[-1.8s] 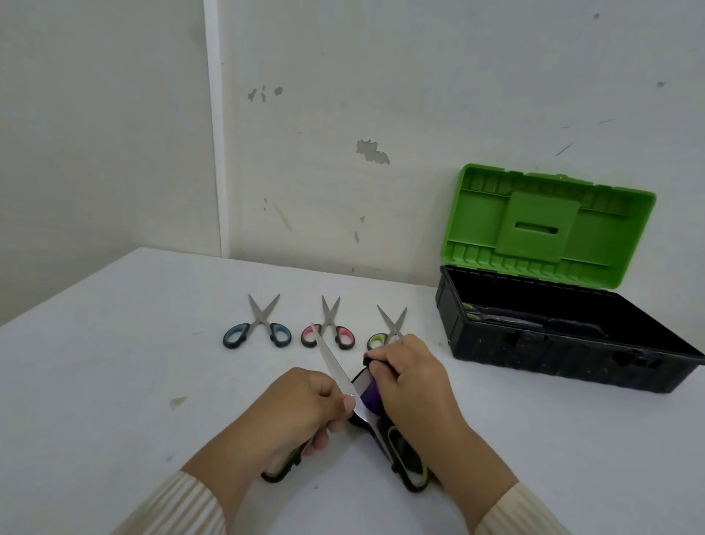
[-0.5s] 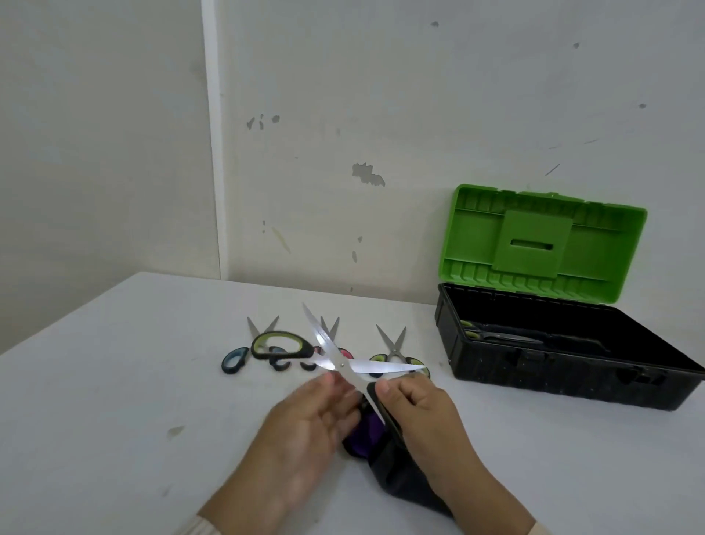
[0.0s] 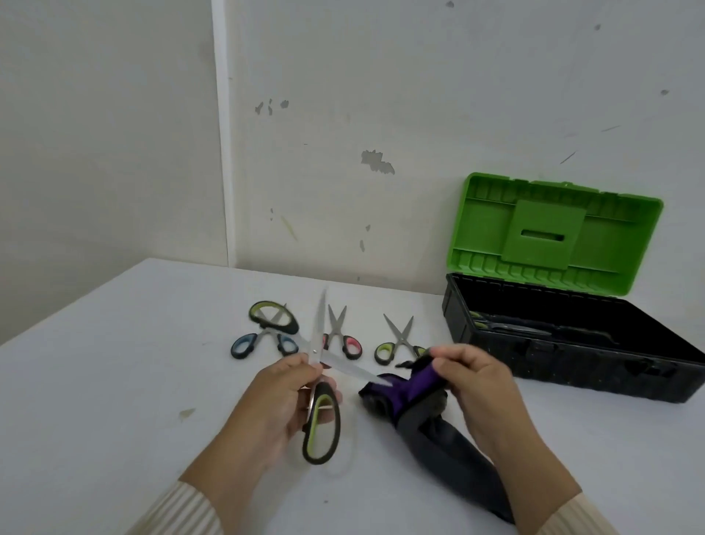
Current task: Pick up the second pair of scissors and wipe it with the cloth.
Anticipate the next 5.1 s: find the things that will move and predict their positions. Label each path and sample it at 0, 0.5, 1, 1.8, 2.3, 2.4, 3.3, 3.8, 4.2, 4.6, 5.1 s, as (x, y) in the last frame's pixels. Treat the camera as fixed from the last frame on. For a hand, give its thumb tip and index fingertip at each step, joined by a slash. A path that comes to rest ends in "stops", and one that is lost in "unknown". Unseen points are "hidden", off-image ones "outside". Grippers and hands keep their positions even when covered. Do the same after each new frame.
large black and green scissors: (316, 355) (368, 388) (378, 390) (371, 390) (374, 395) (373, 389) (326, 346) (367, 336) (389, 368) (481, 386) (529, 313)
grey and purple cloth: (430, 430) (407, 451) (417, 455) (406, 458) (405, 459) (402, 464) (392, 464) stops
left hand: (318, 369)/(326, 372) (365, 400)/(377, 423) (367, 406)/(386, 418) (359, 406)/(374, 424) (363, 410)/(381, 428) (361, 408)/(377, 428) (305, 334)/(315, 344) (355, 375)/(373, 376) (365, 390)/(380, 396) (445, 411)/(453, 384) (502, 421)/(476, 380)
right hand: (431, 365)/(426, 356) (373, 369)/(360, 360) (386, 358)/(378, 354) (379, 366)/(369, 360) (382, 370)/(375, 369) (367, 391)/(358, 389) (362, 395)/(358, 407) (376, 378)/(373, 384) (402, 377)/(377, 336) (490, 384)/(473, 377) (545, 315)/(534, 320)

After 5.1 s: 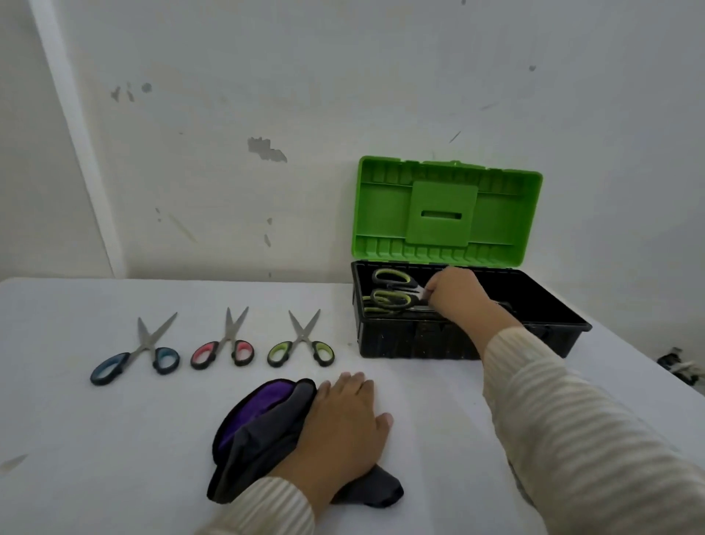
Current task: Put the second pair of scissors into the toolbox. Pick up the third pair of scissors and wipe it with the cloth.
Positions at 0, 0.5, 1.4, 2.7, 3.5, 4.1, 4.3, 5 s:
large black and green scissors: (423, 293) (407, 305) (394, 305) stops
small black and green scissors: (302, 336) (302, 336) (305, 340) (227, 404) (247, 416) (243, 411) (247, 415) (247, 420)
grey and purple cloth: (281, 441) (281, 441) (294, 447) (263, 450) (211, 478) (241, 457) (220, 478) (236, 471)
left hand: (387, 408)/(369, 368) (386, 407)/(369, 366) (290, 340)/(291, 343) (214, 403)/(214, 423) (238, 412)/(224, 437) (230, 412)/(226, 435) (232, 415)/(225, 438) (245, 418)/(215, 448)
right hand: (435, 294)/(428, 300) (417, 302)/(420, 311) (298, 391)/(296, 393) (336, 354)/(340, 325) (252, 384)/(244, 378) (315, 349)/(313, 336) (266, 386)/(261, 385) (292, 369)/(286, 368)

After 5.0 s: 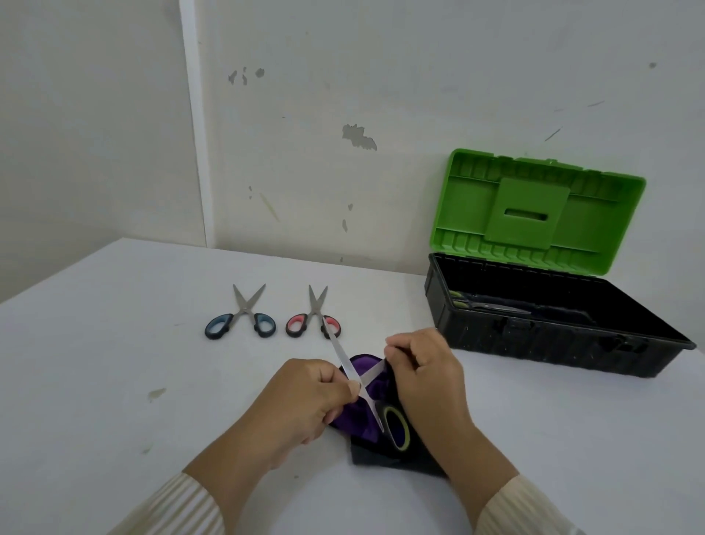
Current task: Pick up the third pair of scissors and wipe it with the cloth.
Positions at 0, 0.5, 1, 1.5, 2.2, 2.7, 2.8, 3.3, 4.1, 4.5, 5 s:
small black and green scissors: (359, 386) (358, 384) (351, 350) (319, 342) (352, 376) (354, 374) (353, 370) (334, 336) (346, 369) (357, 377) (363, 381)
grey and purple cloth: (386, 425) (397, 418) (389, 428) (390, 424) (376, 435) (402, 419) (408, 414) (402, 416) (407, 420) (381, 426) (379, 428)
left hand: (359, 384)/(340, 406) (354, 381)/(344, 403) (325, 345)/(337, 355) (320, 342)/(325, 349) (348, 393)/(369, 392) (354, 385)/(373, 388) (349, 382)/(367, 385) (320, 342)/(345, 342) (343, 372)/(341, 388) (348, 376)/(345, 396) (356, 378)/(350, 400)
right hand: (394, 346)/(389, 345) (417, 338)/(413, 338) (373, 362)/(381, 387) (375, 364)/(379, 382) (363, 372)/(352, 370) (416, 334)/(405, 329) (437, 329)/(429, 319) (427, 339)/(413, 338) (421, 343)/(419, 342) (372, 351)/(359, 346) (377, 350)/(370, 347)

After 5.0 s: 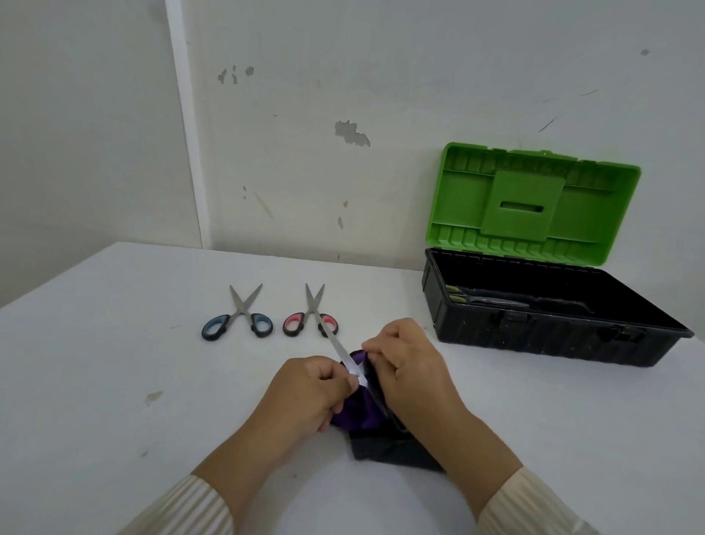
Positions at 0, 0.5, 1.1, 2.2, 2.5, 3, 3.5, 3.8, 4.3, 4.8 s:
small black and green scissors: (360, 378) (352, 373) (336, 346) (349, 364) (349, 362) (349, 364) (350, 363) (338, 344) (287, 319) (339, 318)
grey and purple cloth: (377, 425) (400, 414) (385, 424) (387, 420) (387, 420) (395, 415) (400, 411) (368, 423) (396, 423) (380, 410)
left hand: (353, 376)/(347, 397) (345, 373)/(339, 391) (343, 358)/(351, 359) (343, 367)/(365, 381) (344, 366)/(365, 382) (344, 366)/(369, 379) (343, 364)/(372, 369) (335, 352)/(357, 344) (298, 329)/(298, 323) (287, 322)/(291, 314)
right hand: (373, 347)/(367, 345) (423, 333)/(411, 327) (364, 364)/(373, 382) (375, 347)/(361, 337) (371, 352)/(358, 344) (392, 337)/(381, 329) (411, 331)/(395, 324) (338, 377)/(337, 373) (325, 378)/(322, 364) (365, 364)/(351, 352)

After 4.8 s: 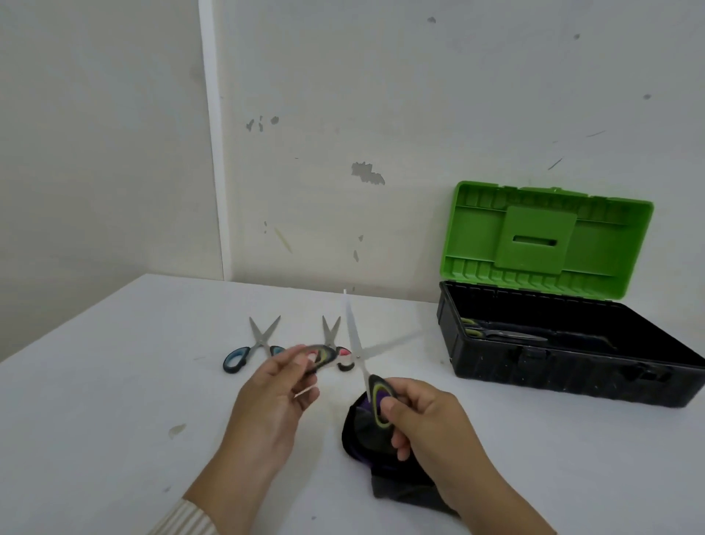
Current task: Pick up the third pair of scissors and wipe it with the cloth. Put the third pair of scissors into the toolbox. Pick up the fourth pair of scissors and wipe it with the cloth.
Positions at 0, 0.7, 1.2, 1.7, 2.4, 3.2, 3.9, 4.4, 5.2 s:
small black and green scissors: (359, 355) (390, 362) (544, 377) (607, 299) (581, 335) (578, 340) stops
black and pink scissors: (329, 341) (329, 341) (329, 341) (329, 341) (329, 341) (329, 342) (336, 342) (352, 389) (374, 411)
grey and purple cloth: (388, 454) (388, 454) (388, 454) (388, 454) (388, 454) (383, 456) (403, 439) (395, 452) (403, 455)
left hand: (307, 357)/(311, 349) (371, 399)/(388, 396) (505, 418)/(479, 374) (550, 420)/(521, 388) (549, 415)/(522, 382) (326, 350)/(322, 339) (331, 354)/(338, 345) (352, 392)/(351, 401) (368, 410)/(361, 424)
right hand: (384, 401)/(370, 389) (394, 371)/(387, 391) (526, 373)/(520, 379) (597, 302)/(601, 305) (591, 337)/(586, 342) (360, 419)/(370, 405) (418, 377)/(408, 370) (380, 406)/(381, 394) (388, 391)/(381, 381)

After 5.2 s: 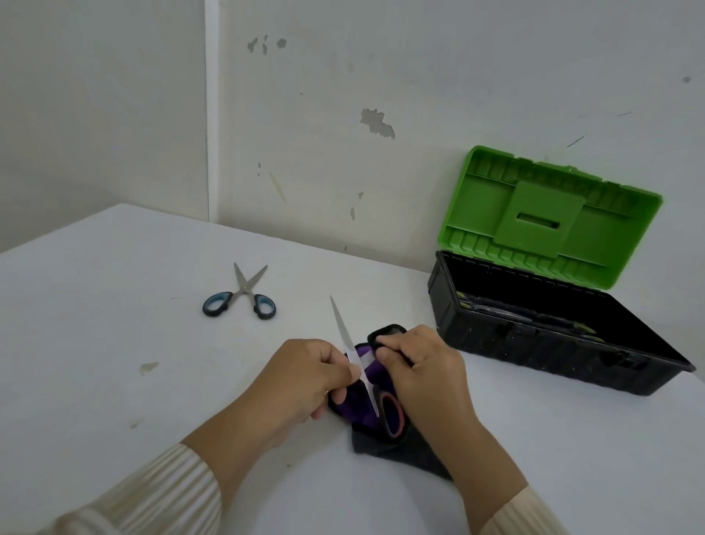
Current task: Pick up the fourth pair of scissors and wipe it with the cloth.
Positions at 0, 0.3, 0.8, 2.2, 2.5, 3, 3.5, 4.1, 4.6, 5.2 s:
black and pink scissors: (359, 370) (355, 366) (357, 366) (332, 343) (356, 364) (352, 366) (348, 360) (340, 326) (348, 336) (346, 361)
grey and purple cloth: (383, 414) (377, 412) (376, 414) (411, 406) (382, 425) (375, 420) (372, 417) (401, 407) (389, 420) (406, 419)
left hand: (355, 367)/(347, 380) (355, 367)/(347, 381) (350, 366)/(341, 381) (339, 345)/(338, 361) (357, 370)/(363, 381) (354, 374)/(359, 387) (347, 369)/(362, 377) (331, 329)/(339, 338) (340, 346)/(344, 327) (350, 364)/(339, 378)
right hand: (377, 350)/(371, 340) (369, 358)/(360, 347) (374, 354)/(364, 348) (445, 334)/(442, 315) (367, 363)/(355, 357) (366, 370)/(358, 370) (362, 359)/(350, 357) (427, 335)/(414, 335) (364, 366)/(377, 397) (406, 355)/(404, 368)

